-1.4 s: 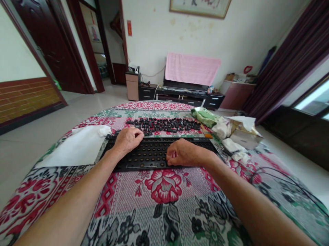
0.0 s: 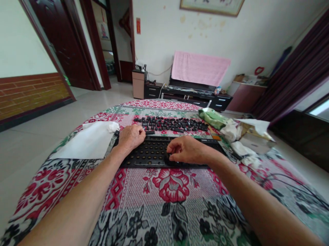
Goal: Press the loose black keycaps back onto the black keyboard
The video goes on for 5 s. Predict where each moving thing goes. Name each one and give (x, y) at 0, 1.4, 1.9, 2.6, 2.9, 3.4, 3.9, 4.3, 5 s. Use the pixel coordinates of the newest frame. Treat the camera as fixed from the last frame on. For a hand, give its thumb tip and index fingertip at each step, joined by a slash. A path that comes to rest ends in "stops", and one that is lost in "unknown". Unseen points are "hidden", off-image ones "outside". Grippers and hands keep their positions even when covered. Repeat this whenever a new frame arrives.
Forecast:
black spacebar keycap: (149, 133) (149, 133) (149, 133) (149, 133) (138, 132) (149, 130) (157, 151) (156, 166) (159, 166)
left hand: (143, 132)/(142, 134) (143, 132)/(142, 134) (142, 129)/(143, 132) (133, 126)/(135, 125) (126, 123)/(128, 122) (143, 129)/(143, 126) (145, 151)/(148, 149) (144, 159)/(147, 158) (144, 158)/(147, 159)
right hand: (174, 159)/(169, 155) (173, 167)/(172, 163) (173, 155)/(173, 159) (153, 132)/(151, 129) (153, 134)/(150, 132) (160, 133)/(158, 133) (168, 153)/(167, 155) (169, 162)/(169, 165) (170, 159)/(166, 163)

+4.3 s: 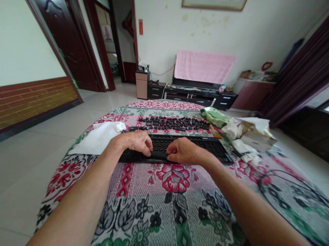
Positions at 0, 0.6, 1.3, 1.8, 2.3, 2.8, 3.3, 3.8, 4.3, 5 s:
left hand: (148, 154)/(151, 154) (148, 153)/(151, 155) (147, 155)/(148, 155) (148, 154)/(150, 155) (147, 153)/(148, 155) (147, 156)/(147, 155) (145, 158)/(146, 156) stops
right hand: (171, 157)/(171, 160) (172, 155)/(168, 159) (169, 157)/(165, 158) stops

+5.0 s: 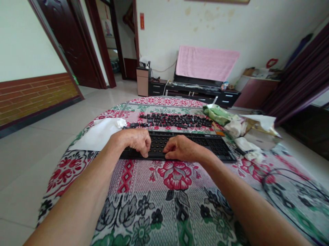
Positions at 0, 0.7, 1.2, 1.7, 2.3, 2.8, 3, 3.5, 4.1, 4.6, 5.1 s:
small black keycap: hidden hidden hidden hidden hidden hidden hidden hidden hidden (130, 127) (139, 129)
left hand: (146, 156)/(147, 154) (146, 157)/(147, 154) (147, 156)/(148, 154) (147, 156)/(148, 155) (147, 157)/(147, 155) (145, 146)/(145, 148) (138, 134)/(140, 133) (129, 124)/(131, 124) (122, 120)/(124, 121) (121, 119)/(123, 119) (130, 124)/(132, 123)
right hand: (168, 156)/(165, 155) (168, 157)/(165, 155) (169, 157)/(166, 155) (168, 156)/(165, 156) (169, 157)/(165, 155) (170, 154)/(164, 156) (169, 161)/(165, 154) (175, 161)/(169, 155) (137, 126)/(135, 125) (135, 128)/(133, 126) (143, 130)/(142, 130)

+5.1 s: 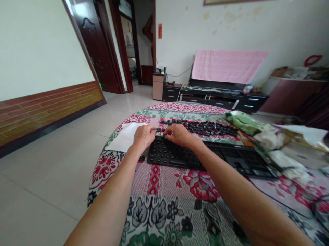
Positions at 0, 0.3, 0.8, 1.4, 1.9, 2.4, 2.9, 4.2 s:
small black keycap: (165, 136) (167, 155) (166, 160) stops
left hand: (155, 130)/(156, 129) (160, 137)/(162, 136) (161, 138)/(162, 137) (161, 138)/(162, 139) (148, 130)/(149, 130) (152, 133)/(154, 132) (152, 131)/(152, 134) (144, 124)/(146, 124)
right hand: (167, 136)/(165, 136) (170, 157)/(168, 158) (169, 161)/(167, 161) (168, 161)/(166, 160) (173, 148)/(172, 153) (174, 147)/(174, 151) (175, 147)/(174, 151) (154, 136)/(153, 136)

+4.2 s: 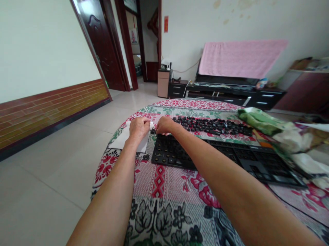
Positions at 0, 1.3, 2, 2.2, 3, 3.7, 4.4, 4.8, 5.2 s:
small black keycap: (156, 132) (163, 158) stops
small black keycap: hidden hidden hidden (152, 132) (152, 131) (173, 129) (172, 134) (169, 138) (166, 142)
left hand: (148, 122)/(151, 121) (155, 123)/(157, 124) (153, 123)/(155, 122) (149, 126)/(151, 125) (151, 133)/(154, 129) (172, 134)/(174, 127) (171, 134)/(171, 133) (167, 137)/(169, 137) (162, 140)/(164, 141)
right hand: (158, 134)/(158, 134) (166, 160)/(163, 159) (165, 162)/(165, 160) (166, 160)/(165, 161) (167, 155)/(166, 159) (175, 131)/(174, 128) (173, 137)/(172, 134) (172, 140)/(169, 138) (170, 143)/(166, 141)

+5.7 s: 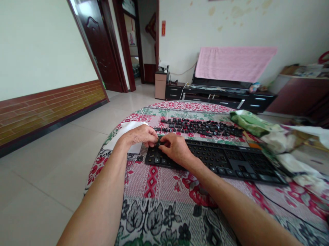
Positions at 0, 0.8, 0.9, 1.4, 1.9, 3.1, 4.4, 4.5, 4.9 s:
small black keycap: (158, 144) (158, 145) (157, 145) (156, 147) (156, 147) (160, 136) stops
left hand: (154, 141)/(158, 142) (154, 143)/(158, 143) (153, 143)/(157, 145) (153, 146)/(158, 145) (152, 146)/(158, 144) (161, 132)/(164, 128) (158, 137)/(166, 130) (159, 136)/(166, 128) (159, 133)/(165, 126)
right hand: (162, 146)/(161, 143) (162, 147)/(158, 146) (161, 148)/(158, 147) (160, 151)/(157, 146) (160, 152)/(155, 147) (163, 140)/(160, 131) (161, 140)/(162, 134) (161, 140)/(162, 133) (163, 138)/(163, 133)

